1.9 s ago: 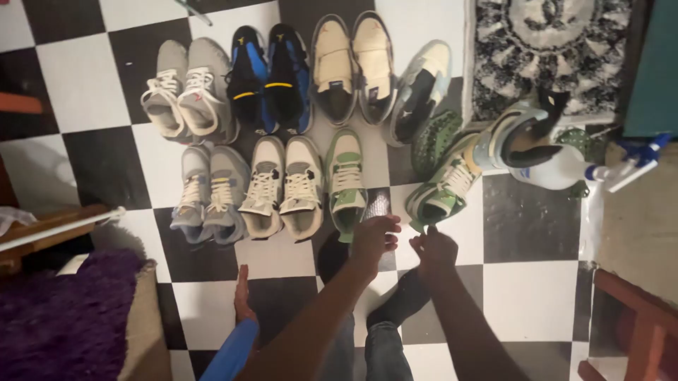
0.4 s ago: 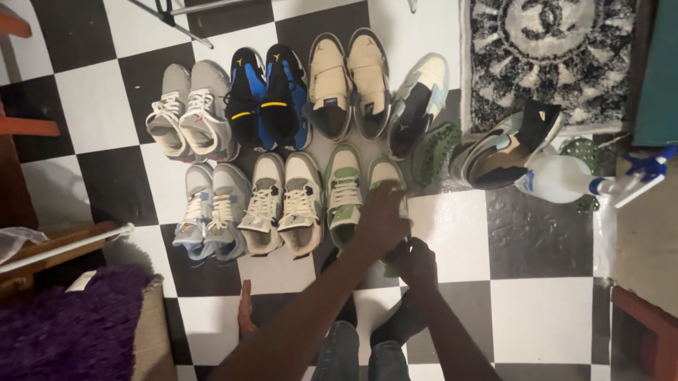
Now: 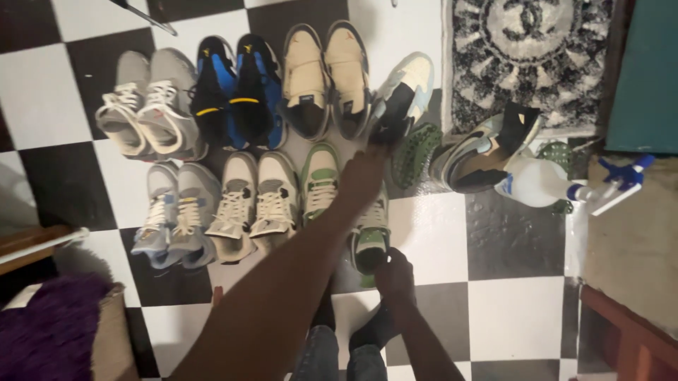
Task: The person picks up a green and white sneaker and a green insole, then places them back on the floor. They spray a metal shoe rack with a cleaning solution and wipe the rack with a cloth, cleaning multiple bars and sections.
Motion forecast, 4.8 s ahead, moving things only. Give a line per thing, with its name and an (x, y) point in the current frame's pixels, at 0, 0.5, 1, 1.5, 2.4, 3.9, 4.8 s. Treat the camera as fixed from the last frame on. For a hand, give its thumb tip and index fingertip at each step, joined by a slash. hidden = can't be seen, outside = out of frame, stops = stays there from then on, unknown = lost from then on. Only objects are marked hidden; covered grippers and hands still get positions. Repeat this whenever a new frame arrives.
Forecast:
light blue, cream and black sneaker: (400, 104) (396, 114) (432, 108) (450, 57) (459, 17) (439, 49) (451, 79)
light blue, cream and black sneaker: (485, 150) (485, 150) (485, 150) (484, 162) (453, 131) (391, 55) (386, 80)
green perforated shoe insert: (415, 155) (415, 155) (415, 155) (415, 155) (415, 155) (415, 155) (419, 215)
left hand: (373, 168)/(379, 153) (395, 177)/(398, 163) (428, 168)/(435, 151) (454, 125)/(454, 126) (454, 198)/(468, 188) (391, 111)/(367, 92) (415, 203)/(415, 198)
right hand: (384, 259)/(386, 251) (371, 239)/(377, 237) (436, 233)/(448, 234) (441, 208)/(451, 202) (456, 223)/(453, 218) (399, 118)/(408, 114) (429, 235)/(440, 185)

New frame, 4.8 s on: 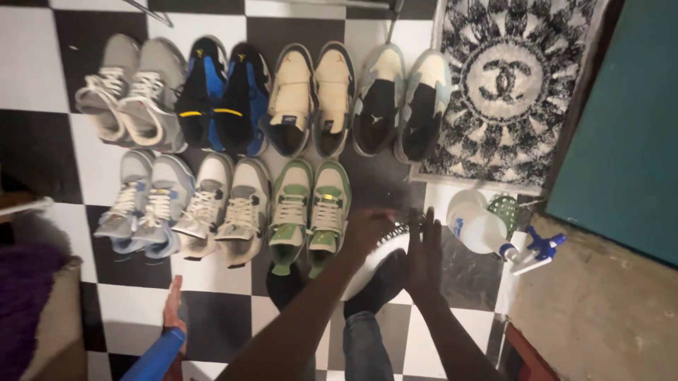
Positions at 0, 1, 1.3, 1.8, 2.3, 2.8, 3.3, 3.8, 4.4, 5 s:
green and white sneaker: (290, 214) (290, 214) (284, 217) (288, 273) hidden hidden hidden hidden hidden hidden
green perforated shoe insert: (394, 233) (306, 227) (316, 251) (335, 334) hidden hidden hidden hidden hidden hidden
left hand: (392, 222)/(393, 216) (276, 248)/(285, 247) (283, 260)/(277, 241) (268, 284)/(268, 283) unknown
right hand: (399, 253)/(417, 211) (306, 256)/(321, 237) (309, 260)/(337, 249) (322, 352)/(360, 329) outside unknown

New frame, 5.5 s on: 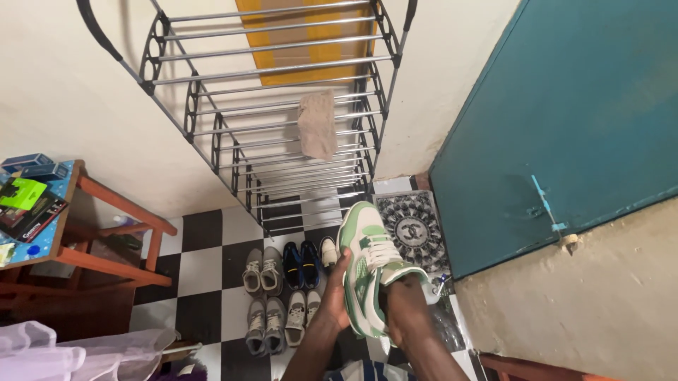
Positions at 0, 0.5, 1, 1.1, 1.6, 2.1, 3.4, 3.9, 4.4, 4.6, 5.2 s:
green and white sneaker: (372, 267) (361, 261) (352, 265) (355, 266) (392, 274) (392, 284) (351, 280) (341, 277) (363, 262) stops
green perforated shoe insert: (425, 262) (425, 262) (425, 262) (425, 262) (425, 262) (425, 262) (425, 262) (425, 262) (425, 262) (432, 248) (403, 265)
left hand: (346, 253)/(372, 253) (332, 247)/(363, 248) (324, 244)/(364, 246) (332, 242)/(369, 247) (340, 243)/(355, 248) (376, 305)/(366, 272) (357, 300)/(341, 298) (343, 300)/(329, 298) (412, 298)/(412, 298) (422, 299)/(423, 300) (370, 304)/(367, 296)
right hand: (383, 277)/(376, 263) (380, 278)/(373, 266) (419, 269)/(401, 270) (422, 264)/(409, 264) (437, 256)/(405, 247) (420, 267)/(405, 258) (391, 308)/(386, 312) (424, 308)/(420, 307) (435, 296)/(433, 288) (432, 297)/(431, 291) (404, 308)/(406, 311)

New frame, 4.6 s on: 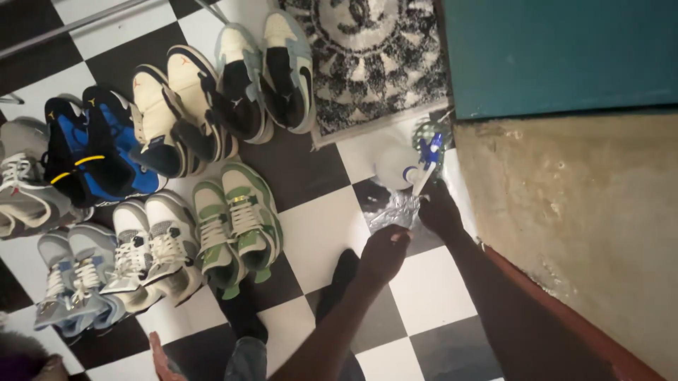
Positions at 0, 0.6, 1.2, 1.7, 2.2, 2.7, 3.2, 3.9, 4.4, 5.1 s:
green and white sneaker: (250, 217) (258, 222) (229, 305) hidden hidden hidden hidden hidden hidden hidden
green perforated shoe insert: (436, 132) (307, 280) hidden hidden hidden hidden hidden hidden hidden hidden
left hand: (405, 234)/(406, 232) (293, 263)/(283, 248) (253, 287)/(255, 268) unknown
right hand: (423, 201)/(423, 189) (364, 265)/(369, 266) (389, 374)/(388, 347) outside unknown

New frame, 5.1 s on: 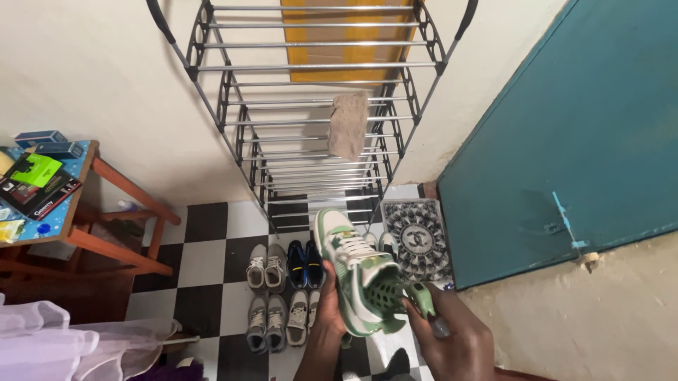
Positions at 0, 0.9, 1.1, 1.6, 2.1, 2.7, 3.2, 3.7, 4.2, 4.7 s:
green and white sneaker: (356, 271) (372, 275) (372, 278) (377, 280) (382, 282) (402, 283) (388, 282) (374, 274) (382, 273) (381, 285)
green perforated shoe insert: (396, 296) (418, 295) (427, 288) (432, 289) (420, 294) hidden hidden hidden hidden hidden
left hand: (326, 264)/(367, 256) (345, 263)/(376, 262) (346, 261)/(376, 262) (348, 263)/(377, 265) (352, 265)/(386, 270) (360, 300)/(381, 275) (353, 272)/(388, 277) (339, 271)/(376, 269) (346, 271)/(386, 276) (347, 271)/(380, 275)
right hand: (410, 305)/(422, 286) (432, 288)/(448, 288) (450, 282)/(458, 280) (465, 287)/(458, 289) (420, 287)/(431, 286) (400, 311)/(398, 297) (416, 322)/(407, 301) (398, 316)/(391, 304) (392, 316)/(391, 293) (400, 305)/(402, 295)

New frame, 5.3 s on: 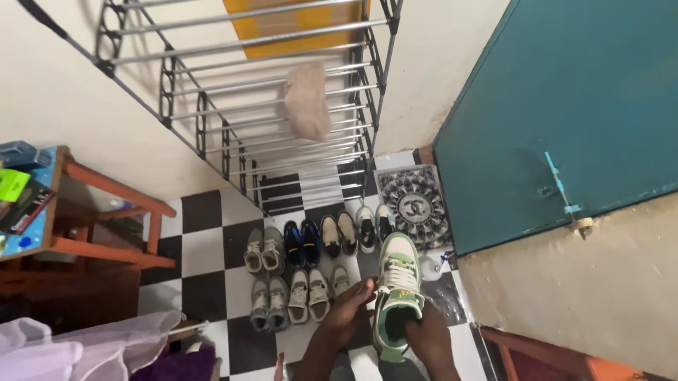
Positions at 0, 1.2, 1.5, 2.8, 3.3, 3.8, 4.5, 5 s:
green and white sneaker: (398, 293) (363, 255) (359, 267) (359, 267) hidden hidden hidden hidden
white spray bottle with blue nozzle: (432, 266) (432, 266) (432, 266) hidden hidden (341, 205) (385, 160) (396, 166)
left hand: (367, 283)/(380, 278) (365, 292)/(362, 288) (363, 337)/(363, 336) unknown
right hand: (411, 322)/(412, 306) (381, 288)/(379, 287) (422, 286)/(421, 292) unknown

